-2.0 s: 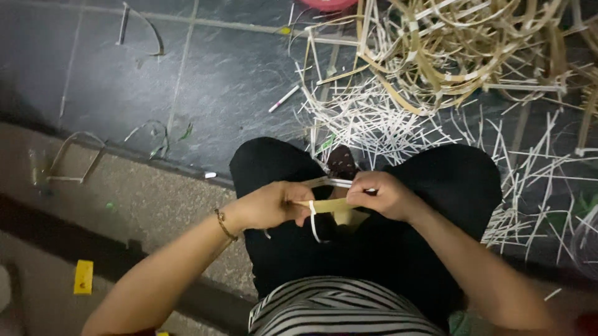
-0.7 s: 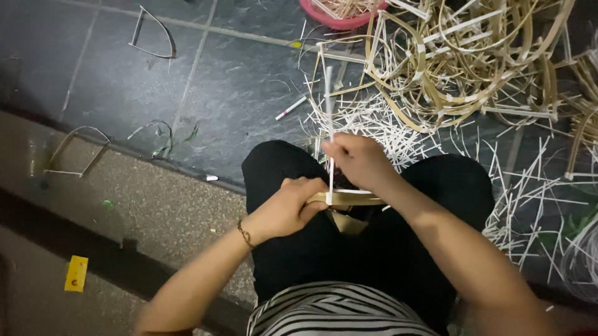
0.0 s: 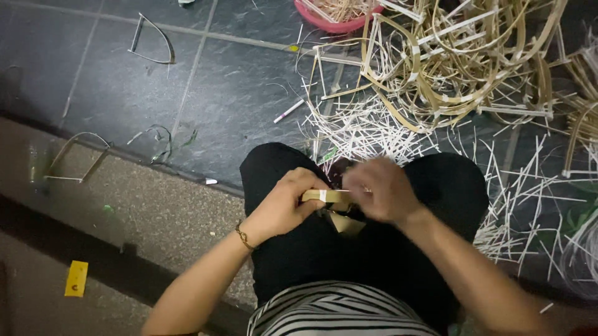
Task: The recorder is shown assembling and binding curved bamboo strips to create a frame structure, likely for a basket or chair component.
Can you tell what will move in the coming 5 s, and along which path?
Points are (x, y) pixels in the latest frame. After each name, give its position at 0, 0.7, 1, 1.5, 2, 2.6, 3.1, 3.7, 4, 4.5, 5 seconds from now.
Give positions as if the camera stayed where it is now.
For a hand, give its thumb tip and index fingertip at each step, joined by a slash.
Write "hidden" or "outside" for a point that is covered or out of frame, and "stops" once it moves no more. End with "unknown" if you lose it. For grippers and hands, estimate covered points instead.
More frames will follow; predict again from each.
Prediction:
curved bamboo frame with white crossbars: (335, 196) (326, 199) (342, 202) (352, 194) (347, 199) (379, 182) (376, 168) (394, 175) (397, 175) (400, 181) (377, 165)
white binding strip: (336, 192) (327, 199) (326, 164) (339, 242) (327, 168) (334, 183) (335, 175) (338, 176) (339, 176) (340, 174) (338, 179)
left hand: (323, 203)/(327, 192) (324, 209)/(329, 198) (326, 213)/(331, 194) (327, 201)/(330, 190) (326, 211)/(332, 193) (305, 169)/(316, 180) (316, 177)/(327, 185) (322, 179)/(333, 189) (324, 179)/(335, 190) stops
right hand: (343, 186)/(344, 184) (334, 197)/(335, 195) (324, 173)/(332, 183) (333, 229)/(331, 226) (325, 173)/(332, 182) (353, 194)/(347, 188) (337, 181)/(339, 178) (339, 182)/(340, 177) (336, 183)/(340, 178) (339, 184)/(341, 174) (335, 184)/(340, 183)

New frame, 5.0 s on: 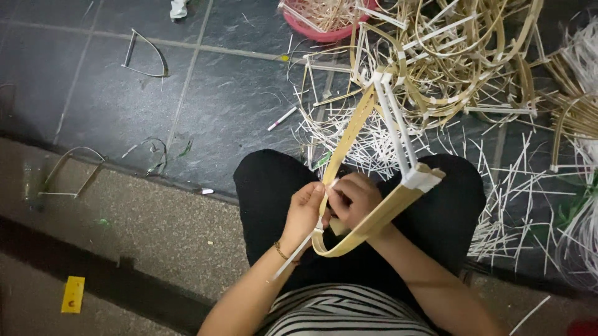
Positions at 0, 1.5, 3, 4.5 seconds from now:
curved bamboo frame with white crossbars: (369, 168) (343, 165) (333, 163) (278, 133)
white binding strip: (332, 185) hidden (345, 195) (342, 201)
right hand: (329, 190)/(333, 188) (338, 194)/(340, 181) (347, 194)/(346, 191) (351, 216)/(344, 216)

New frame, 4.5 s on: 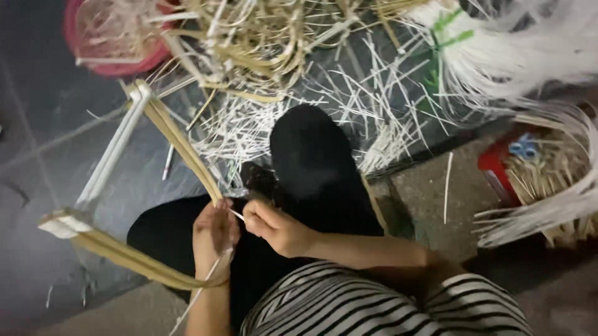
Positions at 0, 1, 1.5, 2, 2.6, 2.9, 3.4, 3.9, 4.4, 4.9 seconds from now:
curved bamboo frame with white crossbars: (140, 196) (210, 189) (193, 194) (180, 164) (138, 164) (130, 175) (118, 168) (126, 172) (146, 154) (164, 161)
white binding strip: (236, 215) (192, 231) (179, 206) (136, 180) (111, 185) (112, 188) (101, 178) (112, 181) hidden hidden
bunch of white strip offcuts: (386, 151) (377, 161) (382, 156) (382, 156) (382, 156) (382, 156) (382, 156) (382, 156) (382, 156) (344, 120)
left hand: (219, 202)/(231, 205) (180, 209)/(182, 219) (179, 224)/(176, 214) (141, 198)/(136, 201) (124, 182)/(122, 182) (111, 188)/(119, 186) (100, 172)/(98, 167) (112, 175)/(111, 169) (121, 168)/(125, 167) (128, 167)/(136, 168)
right hand: (252, 222)/(250, 225) (392, 151)/(393, 151) (439, 203)/(442, 206) (429, 208)/(432, 205) (295, 54)/(293, 48) (250, 99)/(249, 91) (233, 150)/(226, 142) (234, 123)/(236, 117) (342, 117)/(341, 110) (355, 121)/(356, 122)

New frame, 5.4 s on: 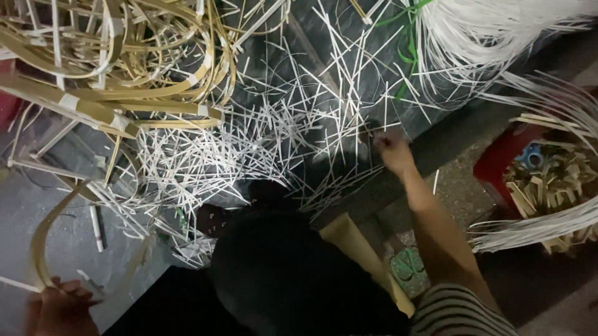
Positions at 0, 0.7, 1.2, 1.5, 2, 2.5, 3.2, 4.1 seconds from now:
curved bamboo frame with white crossbars: (79, 238) (76, 247) (64, 245) (65, 250) (56, 271) outside outside outside
long white binding strip: hidden hidden hidden hidden (303, 112) outside outside outside
left hand: (40, 292)/(60, 282) (46, 298)/(57, 291) (36, 297)/(46, 283) (38, 303)/(50, 292) (35, 326)/(50, 321) outside outside outside
right hand: (376, 139)/(376, 134) (329, 147)/(330, 152) (373, 142)/(371, 134) (319, 150)/(329, 147) (297, 123)/(298, 113) outside outside outside

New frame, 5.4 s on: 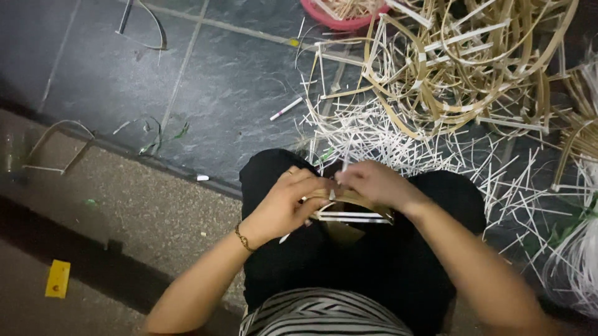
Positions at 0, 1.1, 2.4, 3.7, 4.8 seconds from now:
curved bamboo frame with white crossbars: (350, 205) (349, 204) (342, 197) (341, 145) (333, 147)
long white binding strip: (342, 170) (340, 140) (335, 191) hidden (369, 162)
left hand: (326, 204)/(331, 188) (329, 211)/(338, 191) (332, 197)/(341, 185) (310, 161)/(321, 166) (321, 178)/(328, 183)
right hand: (338, 186)/(343, 193) (332, 167)/(337, 181) (347, 207)/(347, 204) (385, 177)/(378, 182) (337, 178)/(338, 162)

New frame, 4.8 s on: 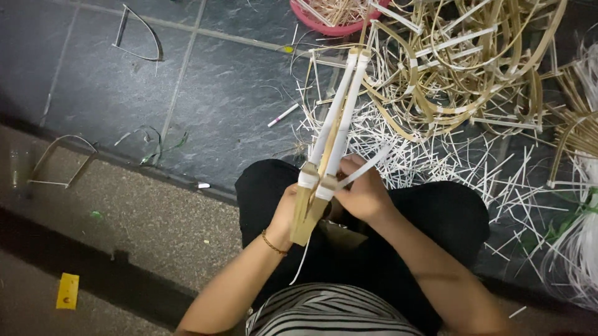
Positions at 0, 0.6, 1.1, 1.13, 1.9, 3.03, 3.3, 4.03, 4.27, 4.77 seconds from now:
curved bamboo frame with white crossbars: (327, 154) (327, 151) (346, 155) (347, 157) (318, 150) (373, 149) (364, 143) (318, 120) (269, 100) (264, 134)
long white binding strip: (363, 168) (361, 157) (399, 164) (400, 166) (345, 177) (437, 145) (421, 127) (325, 194) (342, 209) (377, 243)
left hand: (316, 186)/(323, 190) (313, 186)/(323, 188) (318, 180)/(331, 190) (317, 177)/(333, 191) (309, 176)/(314, 173) (329, 179)/(336, 178) (324, 179)/(336, 177) (313, 164)/(324, 168) (315, 157)/(327, 160) (353, 166)/(365, 175)
right hand: (332, 185)/(332, 169) (332, 186)/(330, 174) (333, 192)/(338, 180) (330, 195)/(338, 181) (346, 191)/(344, 191) (330, 211)/(331, 202) (327, 212)/(321, 204) (326, 216)/(330, 214) (371, 242)/(364, 243) outside/(440, 329)

